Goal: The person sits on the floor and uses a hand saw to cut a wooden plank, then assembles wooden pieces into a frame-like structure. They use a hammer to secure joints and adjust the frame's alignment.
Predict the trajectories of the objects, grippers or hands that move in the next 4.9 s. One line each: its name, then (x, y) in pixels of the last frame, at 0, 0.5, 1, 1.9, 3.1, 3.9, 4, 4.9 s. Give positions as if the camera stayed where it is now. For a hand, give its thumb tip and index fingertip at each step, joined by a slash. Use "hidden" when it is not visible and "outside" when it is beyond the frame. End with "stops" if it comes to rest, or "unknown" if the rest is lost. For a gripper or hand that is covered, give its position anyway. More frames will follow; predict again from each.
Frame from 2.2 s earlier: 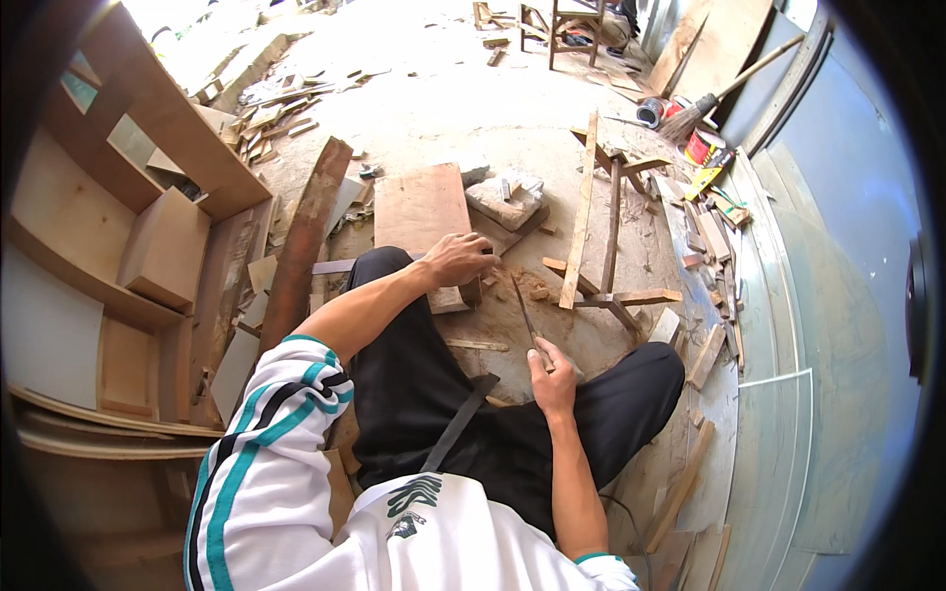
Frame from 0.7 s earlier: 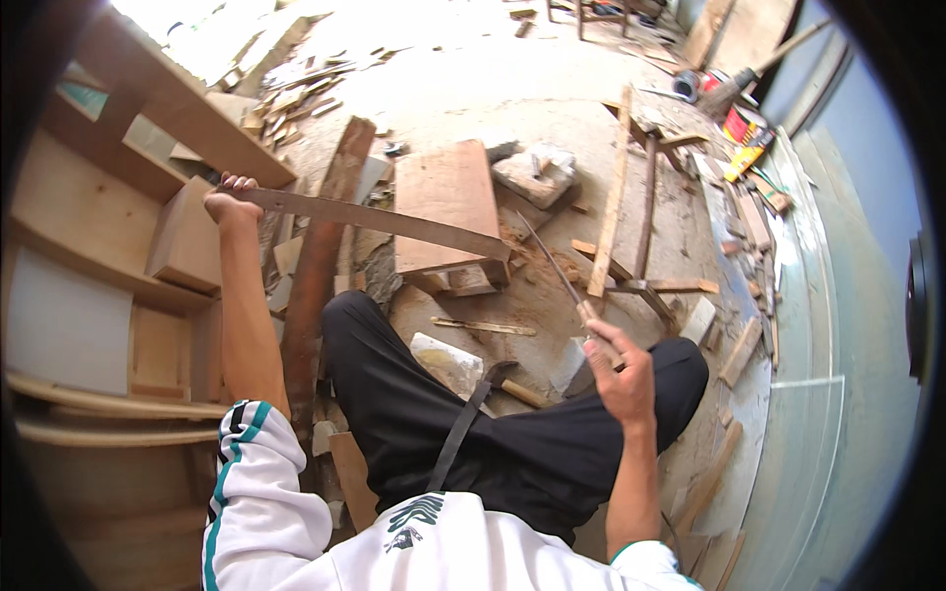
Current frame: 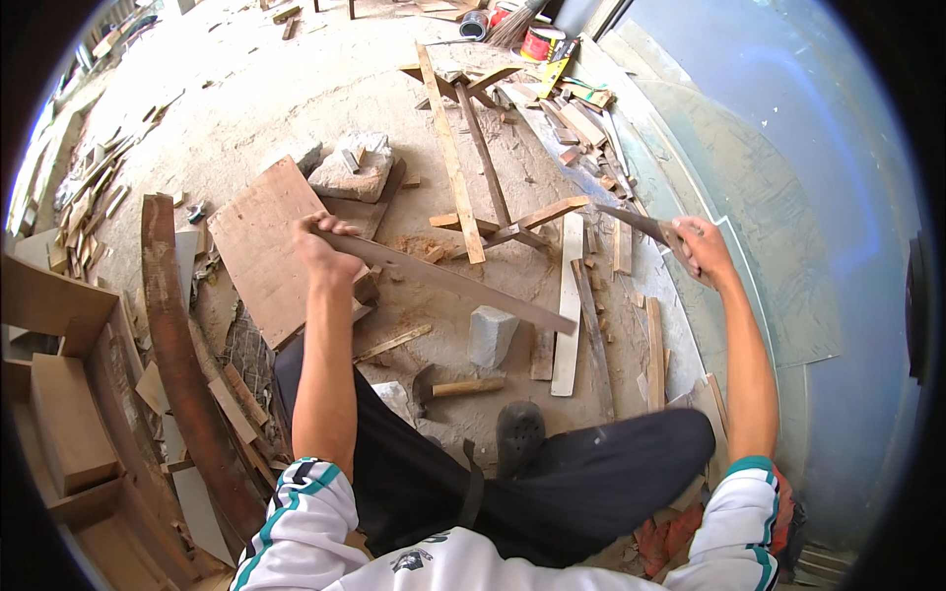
dark wooden slat: (443, 279) (478, 307) (488, 304) (563, 148) (538, 267) (542, 273) (540, 274) (504, 324)
hand saw: (650, 229) (605, 324) (600, 323) (619, 335) stops
wooden frame with crossed legs: (482, 155) (482, 155) (482, 155) (498, 157) (505, 211) (508, 229) stops
grey wedge-shaped concrete chunk: (492, 335) (492, 335) (492, 335) (492, 335) (492, 335) (475, 363) (461, 371) (414, 389)
left hand: (313, 216)/(321, 219) (378, 210)/(384, 213) (348, 224)/(374, 221) (450, 240)/(441, 256) (395, 276)/(392, 277) (487, 345)/(435, 331) (476, 354)/(425, 341) (417, 359)/(387, 345)
right hand: (678, 232)/(679, 231) (591, 382)/(601, 341) (588, 378)/(584, 352) (569, 201)/(574, 191) (535, 298)/(547, 292) (535, 300)/(539, 297) (532, 301)/(535, 297) (504, 337)/(509, 318)

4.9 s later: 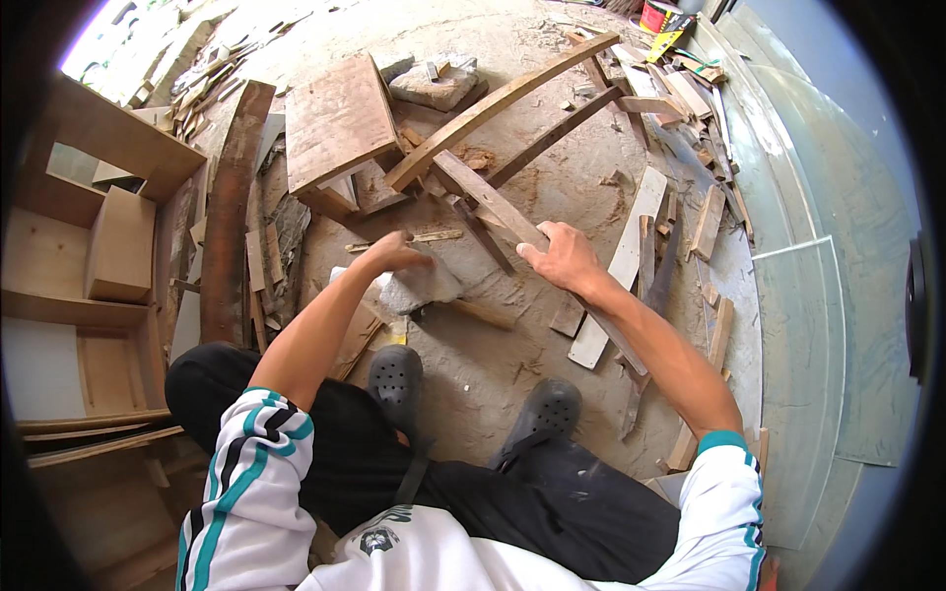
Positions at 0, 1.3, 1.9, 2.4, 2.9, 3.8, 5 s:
dark wooden slat: (529, 236) (512, 212) (514, 218) (507, 210) (520, 201) (510, 159) (509, 166)
left hand: (436, 257)/(417, 241) (446, 153)/(449, 157) (444, 155)/(447, 164) (439, 163)/(425, 197) (419, 163)/(425, 178) (434, 100)/(430, 101) (444, 107)/(442, 113)
right hand: (521, 247)/(540, 236) (539, 260)/(553, 235) (535, 256)/(555, 245) (531, 253)/(554, 246) (543, 243)/(564, 238) (551, 220)/(573, 213) (546, 222)/(569, 209)

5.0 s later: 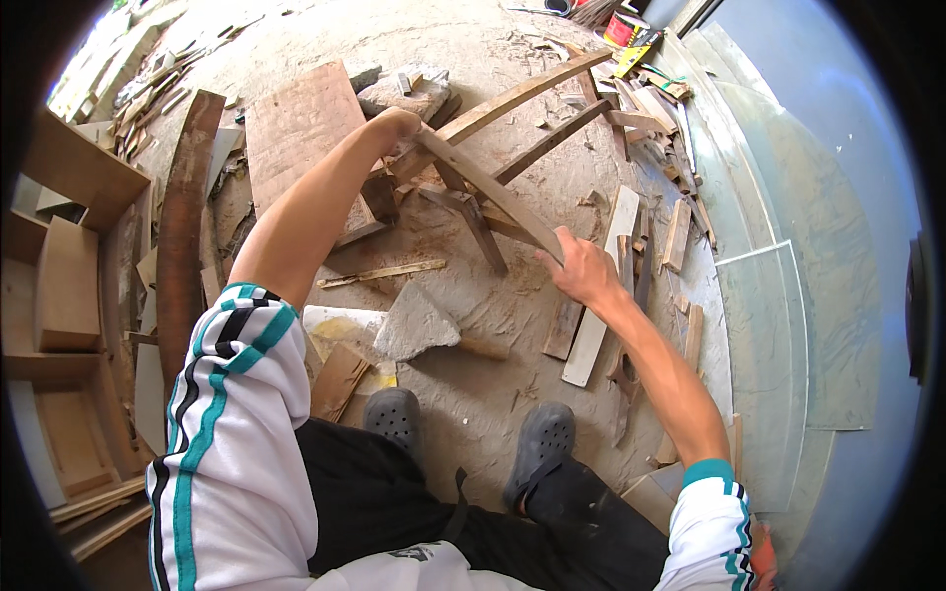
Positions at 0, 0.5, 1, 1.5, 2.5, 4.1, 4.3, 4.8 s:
dark wooden slat: (495, 192) (490, 206) (482, 213) (489, 225) (493, 220) (585, 182) (582, 195) (576, 177)
left hand: (420, 125)/(415, 131) (420, 144)/(408, 141) (417, 148)/(405, 148) (404, 148)/(395, 150) (406, 148)/(404, 142) (550, 238)/(537, 236) (545, 251)/(535, 245) (538, 245)/(530, 223)
right hand: (541, 253)/(561, 237) (534, 264)/(550, 224) (531, 274)/(544, 233) (536, 297)/(560, 246) (535, 285)/(560, 230) (555, 213)/(555, 219) (547, 223)/(547, 229) (543, 213)/(550, 214)

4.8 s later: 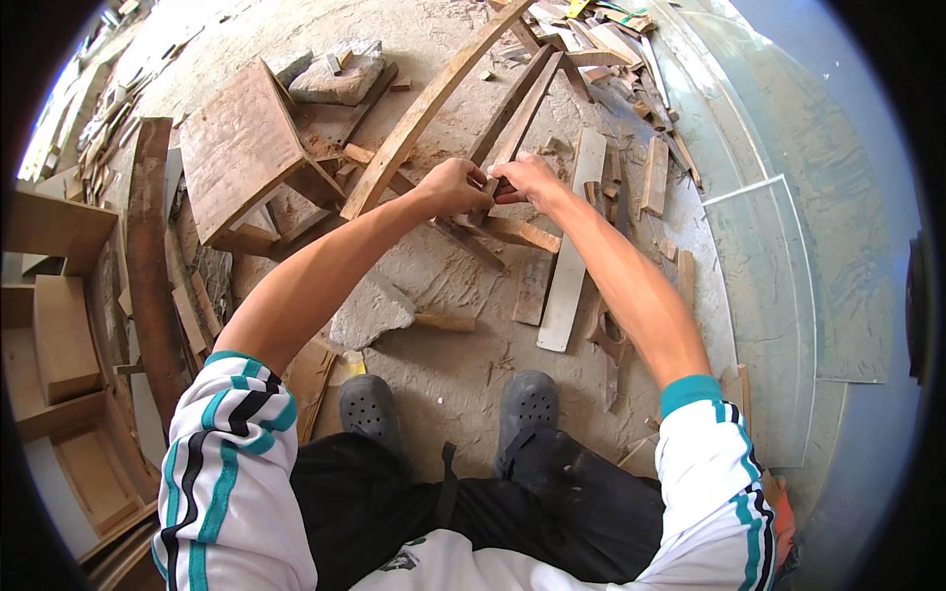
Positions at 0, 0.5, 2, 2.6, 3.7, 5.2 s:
right hand: (489, 170)/(500, 170) (484, 169)/(496, 168) (475, 174)/(475, 182) (470, 175)/(477, 178) (474, 178)/(471, 186) (487, 159)/(496, 160)

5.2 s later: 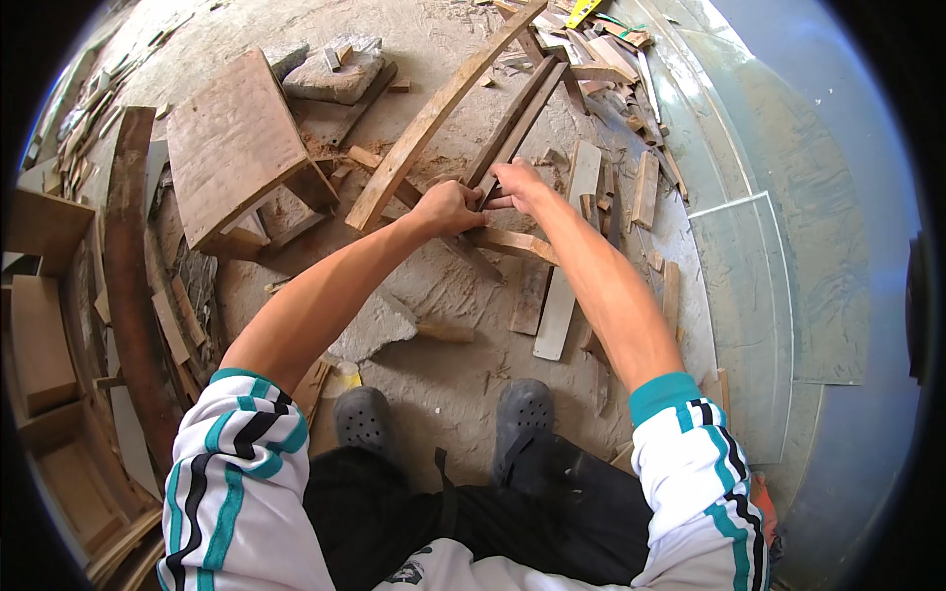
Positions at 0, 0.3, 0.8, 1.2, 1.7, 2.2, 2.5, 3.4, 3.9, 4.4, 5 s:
dark wooden slat: (522, 130) (530, 129) (544, 134) (546, 136) (542, 140) (545, 132) (543, 132) (543, 118) (539, 118) (529, 131) (535, 136)
left hand: (486, 224)/(481, 198) (491, 224)/(488, 193) (512, 224)/(503, 191) (504, 224)/(503, 194) (497, 219)/(497, 195) (537, 212)/(492, 200) (519, 202)/(489, 200) (507, 190)/(489, 197) (508, 190)/(487, 191) (463, 194)/(463, 194) (474, 202)/(504, 217)
right hand: (488, 167)/(495, 167) (501, 170)/(501, 171) (514, 170)/(515, 174) (516, 171)/(513, 174) (517, 170)/(523, 166) (516, 169)/(525, 165) (513, 170)/(525, 168) (500, 162)/(497, 164) (502, 159)/(505, 162) (502, 161)/(504, 160) (507, 163)/(519, 159)

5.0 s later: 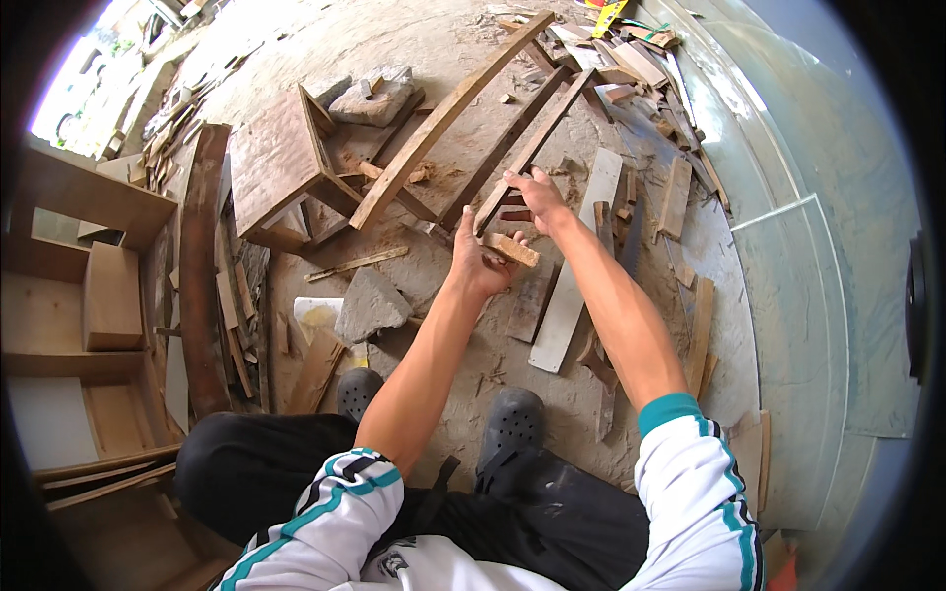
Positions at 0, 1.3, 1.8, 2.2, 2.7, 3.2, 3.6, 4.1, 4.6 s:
dark wooden slat: (532, 145) (526, 145) (513, 149) (520, 154) (510, 158) (496, 150) (487, 160) (492, 155) (484, 152)
wooden frame with crossed legs: (503, 145) (494, 140) (484, 123) (497, 115) (493, 115) (484, 111) (477, 119) stops
metal try square: hidden (619, 225) (640, 142) (659, 143) (657, 145) (643, 138) (643, 143) (643, 144) (642, 133)
left hand: (467, 208)/(504, 224) (461, 202)/(477, 213) (427, 192)/(434, 199) (409, 189)/(411, 196) (392, 180)/(393, 191) (382, 171)/(388, 181) (371, 183)/(375, 192) (371, 177)/(371, 183) (373, 170)/(354, 181)
right hand: (504, 172)/(531, 170) (604, 228)/(625, 226) (641, 199)/(660, 201) (648, 167)/(668, 170) (627, 139)/(630, 156) (615, 132)/(615, 153) (609, 143)/(608, 164) (621, 147)/(608, 156) (613, 147)/(618, 133)

